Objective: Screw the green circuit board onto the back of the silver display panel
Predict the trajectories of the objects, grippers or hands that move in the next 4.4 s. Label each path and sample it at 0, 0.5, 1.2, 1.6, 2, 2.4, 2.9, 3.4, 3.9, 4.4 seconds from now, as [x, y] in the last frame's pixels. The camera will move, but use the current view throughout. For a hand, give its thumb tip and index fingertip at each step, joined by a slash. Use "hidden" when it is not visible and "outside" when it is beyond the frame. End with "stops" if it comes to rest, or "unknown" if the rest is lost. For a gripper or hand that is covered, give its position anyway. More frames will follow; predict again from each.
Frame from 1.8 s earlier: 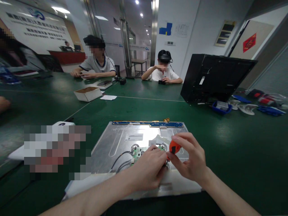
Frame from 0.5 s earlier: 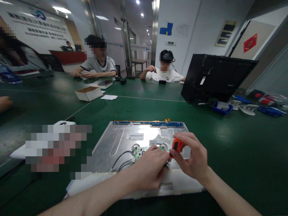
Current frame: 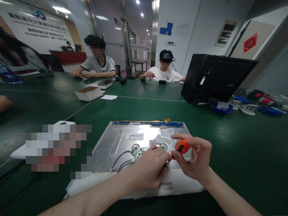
orange and black screwdriver: [180, 149] [173, 146] [175, 146] [178, 146] [174, 146] [180, 147] [174, 146] [175, 146] [180, 147] [174, 145]
right hand: [174, 153]/[186, 143] [179, 148]/[174, 135] [176, 151]/[178, 137] [174, 152]/[181, 137] [178, 150]/[178, 136] [174, 152]/[182, 137] [178, 151]/[176, 136] [176, 149]/[176, 138] [174, 151]/[186, 141] [177, 151]/[179, 137]

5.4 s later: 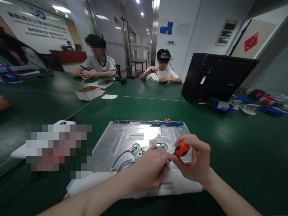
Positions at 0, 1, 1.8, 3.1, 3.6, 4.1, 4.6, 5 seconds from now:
orange and black screwdriver: [180, 150] [175, 149] [178, 148] [175, 147] [180, 148] [196, 127] [189, 147] [190, 149]
silver display panel: [138, 157] [138, 157] [138, 157] [138, 157] [138, 157] [138, 157] [148, 156] [162, 156]
left hand: [163, 169]/[170, 168] [166, 168]/[170, 166] [165, 169]/[169, 167] [167, 168]/[169, 166] [166, 169]/[168, 167] [167, 157]/[166, 143] [107, 164]/[109, 149] [117, 170]/[121, 150]
right hand: [174, 156]/[184, 142] [177, 154]/[176, 138] [174, 153]/[177, 139] [175, 153]/[174, 134] [179, 155]/[186, 136] [197, 127]/[197, 111] [184, 145]/[190, 154] [185, 147]/[188, 155]

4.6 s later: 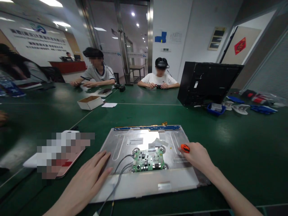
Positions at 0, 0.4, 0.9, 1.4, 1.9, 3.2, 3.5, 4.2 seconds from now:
orange and black screwdriver: [185, 149] [186, 150] [201, 146] [217, 143] [236, 155] [232, 140] [217, 137] [234, 146]
silver display panel: [148, 159] [160, 158] [187, 154] [202, 151] [211, 148] [216, 145] [220, 143] [223, 141]
left hand: [110, 169]/[111, 155] [120, 174]/[123, 155] [158, 176]/[155, 152] [178, 171]/[170, 149] [191, 164]/[180, 144] [201, 160]/[187, 141] [209, 158]/[194, 140] [216, 155]/[201, 139]
right hand: [180, 148]/[185, 155] [181, 149]/[184, 157] [198, 145]/[198, 147] [215, 143]/[214, 144] [227, 153]/[227, 154] [230, 141]/[226, 141] [210, 136]/[214, 140] [225, 146]/[225, 146]

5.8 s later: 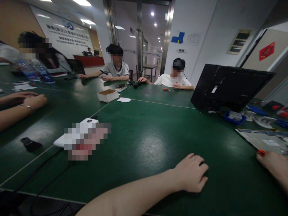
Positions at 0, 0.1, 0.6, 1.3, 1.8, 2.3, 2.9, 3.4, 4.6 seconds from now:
orange and black screwdriver: [261, 153] [258, 153] [200, 167] [159, 191] [190, 161] [179, 154] [177, 148] [150, 139] [171, 156]
silver display panel: [272, 145] [271, 145] [235, 159] [186, 161] [160, 163] [154, 163] stops
green circuit board: [251, 158] [251, 158] [251, 158] [251, 158] [251, 158] [251, 158] [251, 158] [251, 158] [161, 159]
left hand: [210, 181]/[208, 169] [208, 181]/[207, 169] [190, 152]/[189, 146] [162, 144]/[158, 133] [141, 142]/[143, 131] [137, 140]/[141, 133] [143, 136]/[144, 140] [139, 143]/[138, 144] [145, 136]/[146, 134]
right hand: [252, 146]/[265, 164] [248, 147]/[262, 165] [192, 163]/[197, 160] [152, 195]/[154, 179] [186, 161]/[182, 151] [179, 156]/[176, 156] [178, 150]/[174, 151] [151, 141]/[148, 141] [165, 174]/[160, 151]

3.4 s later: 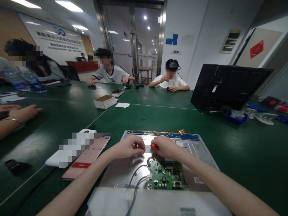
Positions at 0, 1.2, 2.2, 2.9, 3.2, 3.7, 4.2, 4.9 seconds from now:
orange and black screwdriver: [155, 146] [180, 166] [180, 152] [185, 162] [189, 174] [181, 182] [179, 185] [183, 181]
green circuit board: [166, 175] [164, 175] [162, 154] [164, 161] [165, 167] [163, 175] stops
left hand: [144, 153]/[143, 155] [149, 145]/[150, 142] [152, 142]/[150, 148] [152, 143]/[148, 150] [151, 143]/[148, 150] [151, 143]/[148, 150] [151, 144]/[148, 149] [154, 157]/[153, 153]
right hand: [156, 149]/[153, 150] [177, 188]/[168, 161] [173, 148]/[170, 148] [177, 160]/[172, 156] [181, 173]/[175, 166] [176, 194]/[177, 182] [174, 191]/[179, 187] [178, 195]/[184, 185]

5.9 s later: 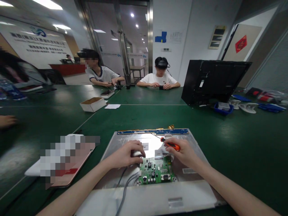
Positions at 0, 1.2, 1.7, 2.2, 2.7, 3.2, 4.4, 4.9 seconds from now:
orange and black screwdriver: [171, 145] [160, 146] [159, 147] [159, 147] [159, 147] [166, 139] [144, 135] [142, 135]
small black screw: hidden hidden hidden [140, 144] [143, 160] stops
left hand: [145, 161]/[145, 159] [138, 147]/[141, 144] [136, 146]/[139, 148] [137, 146]/[140, 147] [143, 161]/[144, 160] [143, 162]/[145, 162] [142, 160]/[142, 164] [141, 161]/[140, 164]
right hand: [166, 146]/[163, 145] [162, 165]/[162, 159] [162, 164]/[162, 159] [162, 164]/[161, 159] [162, 164]/[161, 159] [170, 152]/[161, 141] [143, 140]/[144, 124] [141, 142]/[142, 125]

